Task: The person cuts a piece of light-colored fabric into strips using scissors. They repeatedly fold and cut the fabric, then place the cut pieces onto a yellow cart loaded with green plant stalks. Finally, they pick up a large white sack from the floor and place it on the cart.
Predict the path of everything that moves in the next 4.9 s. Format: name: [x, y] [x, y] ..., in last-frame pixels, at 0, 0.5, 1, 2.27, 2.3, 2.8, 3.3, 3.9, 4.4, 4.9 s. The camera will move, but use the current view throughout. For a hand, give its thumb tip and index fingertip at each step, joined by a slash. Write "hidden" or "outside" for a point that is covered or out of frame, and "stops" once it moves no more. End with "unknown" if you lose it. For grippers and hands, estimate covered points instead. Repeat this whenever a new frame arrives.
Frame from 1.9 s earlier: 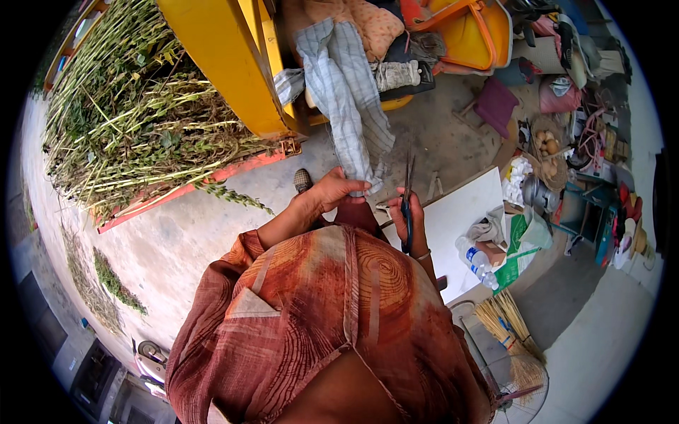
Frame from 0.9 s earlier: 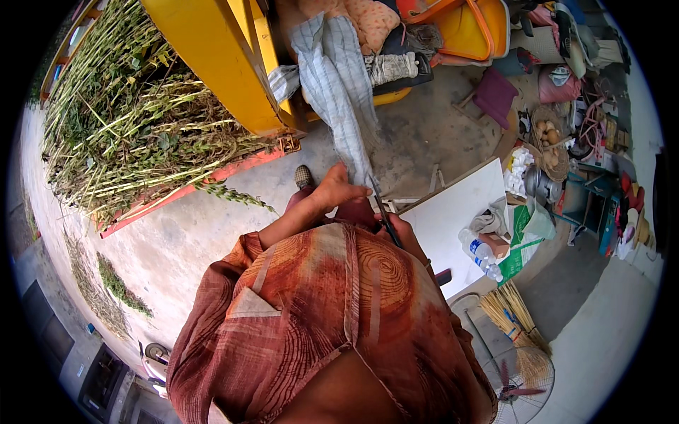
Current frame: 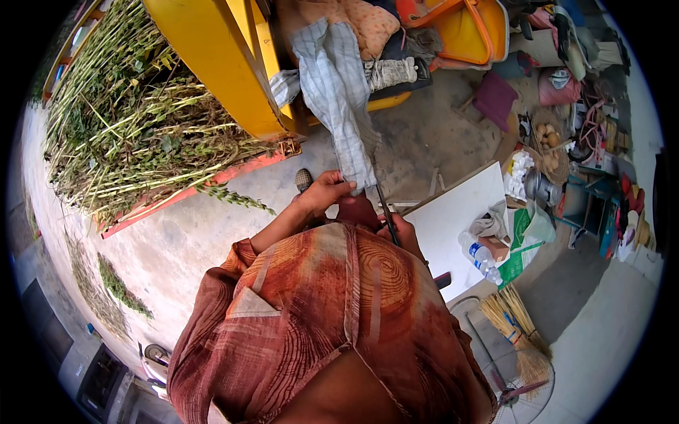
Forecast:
light blue striped fabric: [338, 101] [335, 95] [324, 97] [321, 100] [322, 98] [348, 85] [390, 85] [402, 309] [217, 257] [174, 264]
black scissors: [387, 215] [379, 221] [374, 218] [424, 246] [426, 248] [422, 247] hidden hidden hidden hidden
left hand: [356, 186]/[359, 185] [361, 195]/[359, 184] [360, 196]/[354, 180] [340, 185]/[340, 172] [336, 182]/[337, 170] [352, 137]/[356, 133] [427, 163]/[427, 161] [242, 367]/[289, 299] [206, 244]/[202, 222] [182, 267]/[169, 244]
right hand: [375, 232]/[380, 219] [382, 229]/[374, 228] [374, 229]/[366, 225] [408, 247]/[421, 244] [412, 249]/[424, 246] [403, 237]/[411, 237] [419, 126]/[430, 116] [479, 297]/[475, 291] [218, 261]/[204, 237] [184, 263]/[190, 256]

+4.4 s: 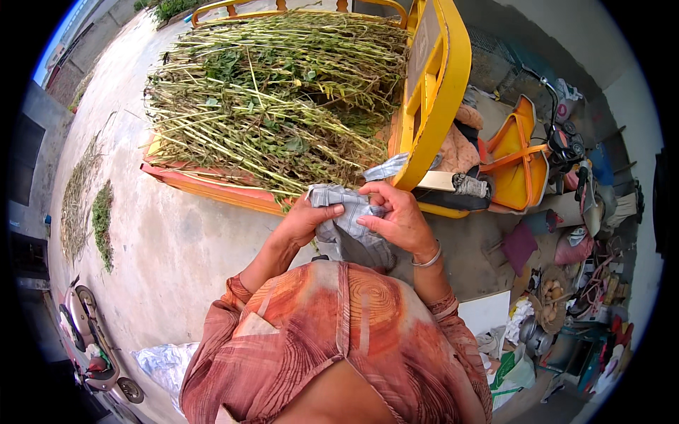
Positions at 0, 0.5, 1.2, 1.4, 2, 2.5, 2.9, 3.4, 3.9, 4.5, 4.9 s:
light blue striped fabric: [348, 220] [281, 211] [309, 217] [312, 218] [308, 224] [256, 237] [191, 235] [293, 234] [297, 214] [244, 220] [195, 246]
bunch of light blue fabric strips: hidden hidden hidden hidden hidden [420, 236] [466, 226] [322, 193] [321, 201] [381, 223] [482, 249]
left hand: [341, 209]/[344, 195] [288, 218]/[287, 197] [276, 231]/[298, 201] [306, 240]/[298, 192] [312, 222]/[313, 222] [163, 220]/[166, 222] [178, 206]/[182, 212] [284, 209]/[284, 191] [301, 208]/[303, 203] [177, 210]/[180, 213] [131, 224]/[135, 224]
right hand: [361, 218]/[365, 195] [309, 211]/[308, 213] [351, 179]/[340, 184] [342, 182]/[332, 187] [338, 185]/[326, 196] [482, 226]/[478, 233] [466, 227]/[466, 237] [301, 200]/[305, 199] [308, 198]/[302, 198] [425, 213]/[424, 223] [495, 252]/[498, 255]

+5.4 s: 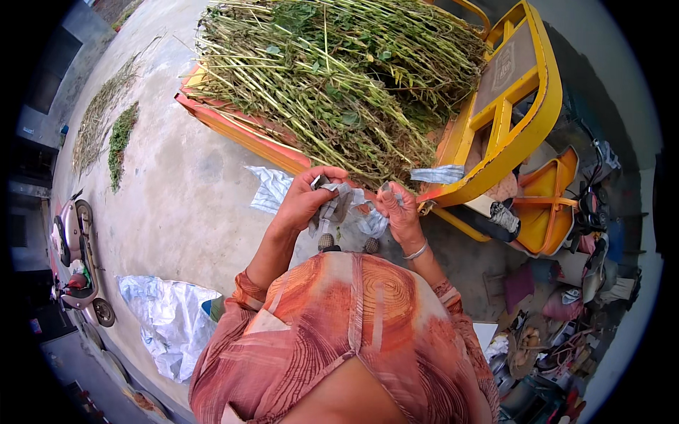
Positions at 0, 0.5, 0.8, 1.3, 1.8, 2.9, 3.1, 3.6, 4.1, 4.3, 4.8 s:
light blue striped fabric: [331, 207] [343, 219] [345, 218] [354, 219] [320, 185] [330, 210] [330, 212] [250, 216] [306, 197] [332, 213] [348, 202]
bunch of light blue fabric strips: [376, 217] [373, 198] [380, 197] [377, 200] [381, 219] [326, 171] [326, 177] [462, 279] [363, 202] [357, 185] [372, 189]
left hand: [338, 187]/[344, 176] [350, 187]/[353, 188] [349, 194]/[355, 189] [353, 183]/[357, 185] [281, 150]/[286, 149] [338, 186]/[343, 191] [331, 177]/[338, 183] [164, 160]/[169, 159] [308, 167]/[318, 170] [336, 182]/[343, 175] [347, 199]/[351, 194]
right hand: [384, 200]/[380, 201] [358, 205]/[360, 183] [364, 195]/[364, 191] [361, 197]/[366, 197] [411, 216]/[412, 229] [347, 184]/[344, 181] [349, 187]/[344, 196] [481, 297]/[483, 298] [357, 208]/[360, 197] [342, 190]/[344, 185] [358, 187]/[358, 189]

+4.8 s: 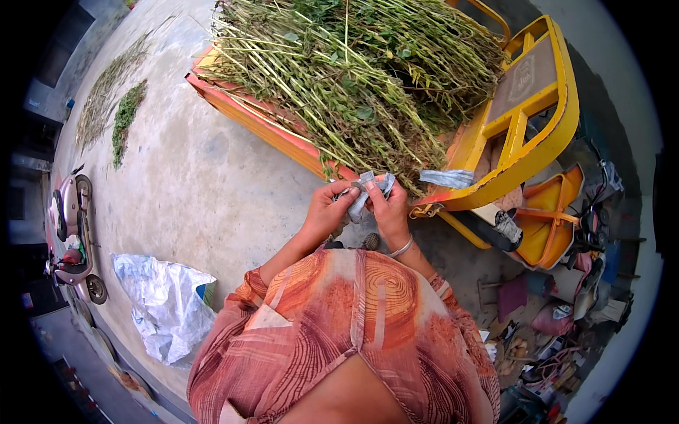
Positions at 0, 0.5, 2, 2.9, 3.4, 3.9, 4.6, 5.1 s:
light blue striped fabric: [359, 197] [313, 188] [364, 218] [265, 70] [400, 240] [378, 299] [362, 277] [358, 252]
bunch of light blue fabric strips: [384, 185] [373, 206] [393, 202] [398, 315] [430, 230] [411, 291] [348, 307] [284, 339]
left hand: [358, 194]/[362, 189] [269, 142]/[274, 145] [362, 183]/[370, 187] outside [422, 226]/[416, 227] [392, 289]/[390, 288] [383, 242]/[377, 242] [408, 157]/[394, 148]
right hand: [370, 183]/[370, 184] [395, 238]/[399, 238] [382, 190]/[377, 191] [393, 318]/[388, 324] [425, 221]/[427, 216] [403, 305]/[399, 301] [318, 327]/[317, 326] [270, 346]/[266, 345]

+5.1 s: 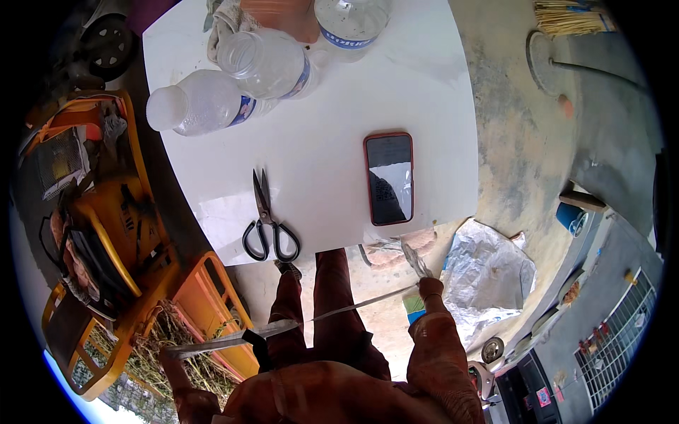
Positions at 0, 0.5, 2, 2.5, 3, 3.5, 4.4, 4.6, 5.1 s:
light blue striped fabric: [217, 344] [167, 319] [182, 422] [231, 403] outside [179, 420] [256, 414] outside [188, 419]
bunch of light blue fabric strips: [415, 261] [390, 286] [169, 423] [196, 217] [150, 388] [160, 410] [143, 194] [124, 243] [167, 405]
left hand: [153, 347]/[160, 349] [181, 343]/[182, 341] [173, 413]/[180, 415] outside [183, 422]/[186, 420] [173, 421]/[168, 412] outside outside [178, 415]/[175, 412]
right hand: [427, 283]/[429, 285] [352, 302]/[360, 298] outside [172, 179]/[176, 169] [165, 395]/[169, 392] [160, 412]/[161, 410] [137, 175]/[138, 164] [143, 255]/[138, 241] [175, 411]/[173, 406]

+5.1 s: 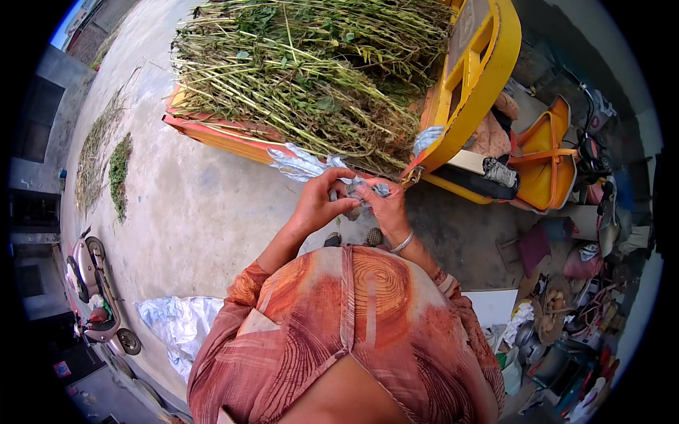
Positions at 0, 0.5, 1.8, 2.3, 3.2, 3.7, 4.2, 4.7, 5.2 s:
light blue striped fabric: [313, 170] [326, 198] [339, 186] [348, 197] [148, 185] [278, 186] [333, 196] [119, 196] [243, 209]
bunch of light blue fabric strips: [373, 189] [365, 199] [365, 188] [371, 190] [484, 262] [321, 174] [342, 179] [475, 266] [376, 201]
left hand: [354, 198]/[351, 181] [300, 158]/[297, 165] [338, 198]/[346, 184] [343, 185]/[347, 185] [110, 193]/[112, 195] [326, 188]/[331, 184] [332, 195]/[332, 202] [127, 210]/[131, 214] [308, 209]/[304, 209]
right hand: [358, 190]/[358, 185] [359, 228]/[363, 226] [359, 184]/[361, 187] [363, 183]/[360, 188] [492, 282]/[498, 282] [334, 194]/[337, 182] [340, 192]/[341, 199] [480, 284]/[484, 283] [369, 234]/[373, 219]

